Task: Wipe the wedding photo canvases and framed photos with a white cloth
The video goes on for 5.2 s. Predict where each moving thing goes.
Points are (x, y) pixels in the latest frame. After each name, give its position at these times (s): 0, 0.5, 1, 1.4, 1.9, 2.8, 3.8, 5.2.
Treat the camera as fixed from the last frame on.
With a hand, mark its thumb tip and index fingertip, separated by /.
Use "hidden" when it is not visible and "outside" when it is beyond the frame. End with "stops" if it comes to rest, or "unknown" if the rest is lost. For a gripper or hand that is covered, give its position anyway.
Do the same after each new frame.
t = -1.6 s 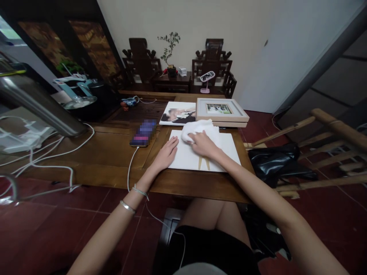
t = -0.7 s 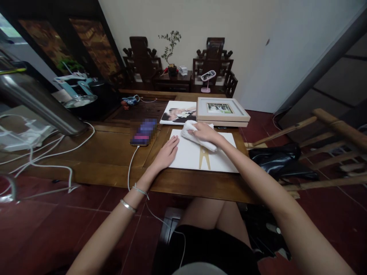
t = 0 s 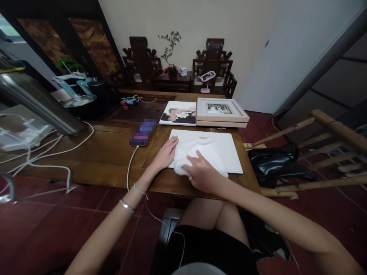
white cloth: (198, 157) (204, 138) (187, 160) (197, 134) (202, 131) (232, 144) (237, 165) (225, 142)
left hand: (177, 147)/(181, 139) (178, 147)/(181, 139) (166, 137)/(174, 134) (179, 147)/(182, 140) stops
right hand: (190, 174)/(184, 170) (198, 148)/(189, 147) (180, 181)/(177, 182) (193, 143)/(186, 143) (196, 133)/(196, 136) (237, 160)/(223, 157) (246, 190)/(229, 188) (230, 154)/(222, 155)

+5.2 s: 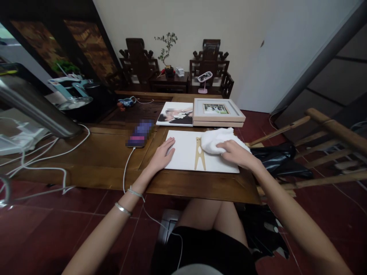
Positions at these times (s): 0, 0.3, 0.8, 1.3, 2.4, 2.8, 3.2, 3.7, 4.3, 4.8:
white cloth: (221, 142) (211, 138) (210, 169) (215, 135) (195, 135) (193, 132) (196, 169) (196, 137) (194, 146) (184, 130)
right hand: (226, 153)/(218, 155) (205, 145)/(196, 140) (218, 194)/(201, 197) (213, 144)/(205, 144) (191, 144)/(183, 145) (188, 142)/(180, 139) (184, 192)/(178, 187) (185, 147)/(178, 143) (195, 155)/(187, 157) (179, 134)/(176, 136)

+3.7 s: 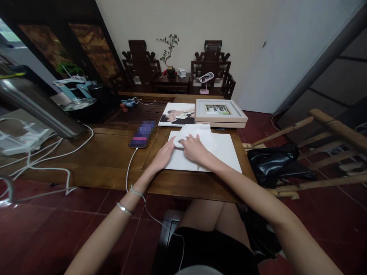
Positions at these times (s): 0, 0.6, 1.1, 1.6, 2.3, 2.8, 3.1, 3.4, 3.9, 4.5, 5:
white cloth: (198, 137) (196, 146) (186, 131) (230, 133) (236, 160) (225, 159) (229, 153) (239, 160) (234, 167) (235, 163) (235, 171)
dark wedding photo canvas with white back: (202, 152) (202, 152) (202, 152) (202, 152) (202, 152) (196, 154) (198, 155) (220, 124) (194, 161) (171, 164) (168, 160)
left hand: (174, 143)/(177, 138) (175, 143)/(178, 140) (178, 150)/(180, 142) (178, 150)/(179, 142) (171, 142)/(170, 137) (150, 134)/(157, 124) (150, 155)/(152, 135) (177, 168)/(177, 160) (175, 189)/(178, 178) (156, 193)/(157, 193) (152, 187)/(154, 182)
right hand: (187, 148)/(180, 144) (198, 156)/(190, 158) (181, 135)/(178, 137) (231, 143)/(225, 144) (247, 181)/(235, 182) (216, 183)/(214, 184) (226, 175)/(230, 181) (231, 136)/(235, 130) (219, 144)/(217, 144) (229, 187)/(232, 186) (194, 123)/(192, 120)

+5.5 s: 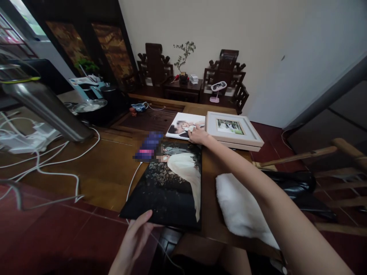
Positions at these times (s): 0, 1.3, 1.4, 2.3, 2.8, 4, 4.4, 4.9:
dark wedding photo canvas with white back: (171, 180) (183, 127) (185, 125) (187, 131) (181, 134) (186, 139) stops
white wedding portrait canvas: (187, 127) (194, 97) (195, 98) (186, 107) (183, 118) (192, 123) stops
left hand: (155, 212)/(153, 207) (176, 135)/(175, 134) (179, 133)/(177, 132) (184, 135)/(179, 135) (184, 137)/(177, 136) (181, 131)/(181, 133) stops
right hand: (190, 140)/(190, 132) (214, 111)/(206, 104) (215, 112)/(208, 106) (200, 118)/(193, 112) (193, 128)/(186, 123) (218, 126)/(214, 123) (252, 133)/(259, 129) (253, 138)/(252, 138)

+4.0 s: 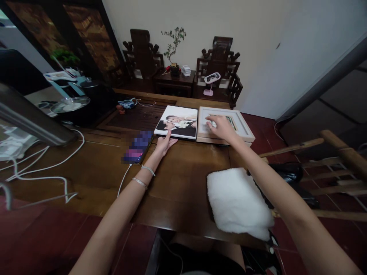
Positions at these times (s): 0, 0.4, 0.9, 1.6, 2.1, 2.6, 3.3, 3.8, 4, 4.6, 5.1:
white cloth: (238, 202) (238, 202) (238, 202) (238, 202) (238, 202) (238, 202) (246, 204) (249, 207) (247, 202) (267, 196) (250, 170)
framed green garden wedding photo: (224, 123) (224, 123) (225, 124) (223, 122) (232, 115) (234, 132) (188, 187) (180, 188) (182, 188) (206, 198) (204, 190)
left hand: (172, 130)/(172, 131) (173, 131)/(172, 132) (173, 132)/(172, 134) (191, 129)/(188, 132) (206, 120)/(204, 119) (189, 129)/(190, 127) (148, 198)/(151, 185) (145, 196)/(149, 188) (148, 194)/(153, 186) (175, 192)/(175, 186) (175, 186)/(168, 168)
right hand: (209, 124)/(205, 120) (244, 129)/(251, 124) (244, 134)/(244, 134) (242, 129)/(246, 131) (253, 121)/(255, 123) (285, 163)/(280, 172) (262, 217)/(267, 226) (229, 241)/(230, 234) (230, 227)/(228, 220) (297, 217)/(302, 202) (254, 195)/(242, 188)

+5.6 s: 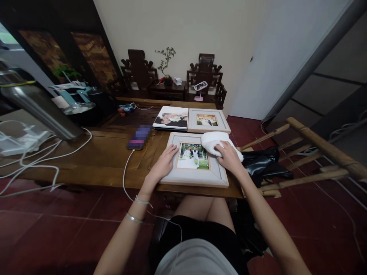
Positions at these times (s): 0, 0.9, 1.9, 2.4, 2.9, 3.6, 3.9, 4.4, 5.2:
white cloth: (220, 145) (220, 136) (220, 143) (220, 169) (202, 159) (215, 154) (215, 167) (211, 135) (210, 149)
left hand: (170, 159)/(180, 149) (172, 157)/(180, 148) (176, 154)/(180, 148) stops
right hand: (222, 156)/(214, 149) (222, 143)/(210, 140) (219, 155)/(210, 148) (217, 186)/(205, 178) (210, 172)/(196, 163) (214, 168)/(200, 163) (218, 182)/(201, 176) (211, 145)/(199, 140) (210, 160)/(196, 152)

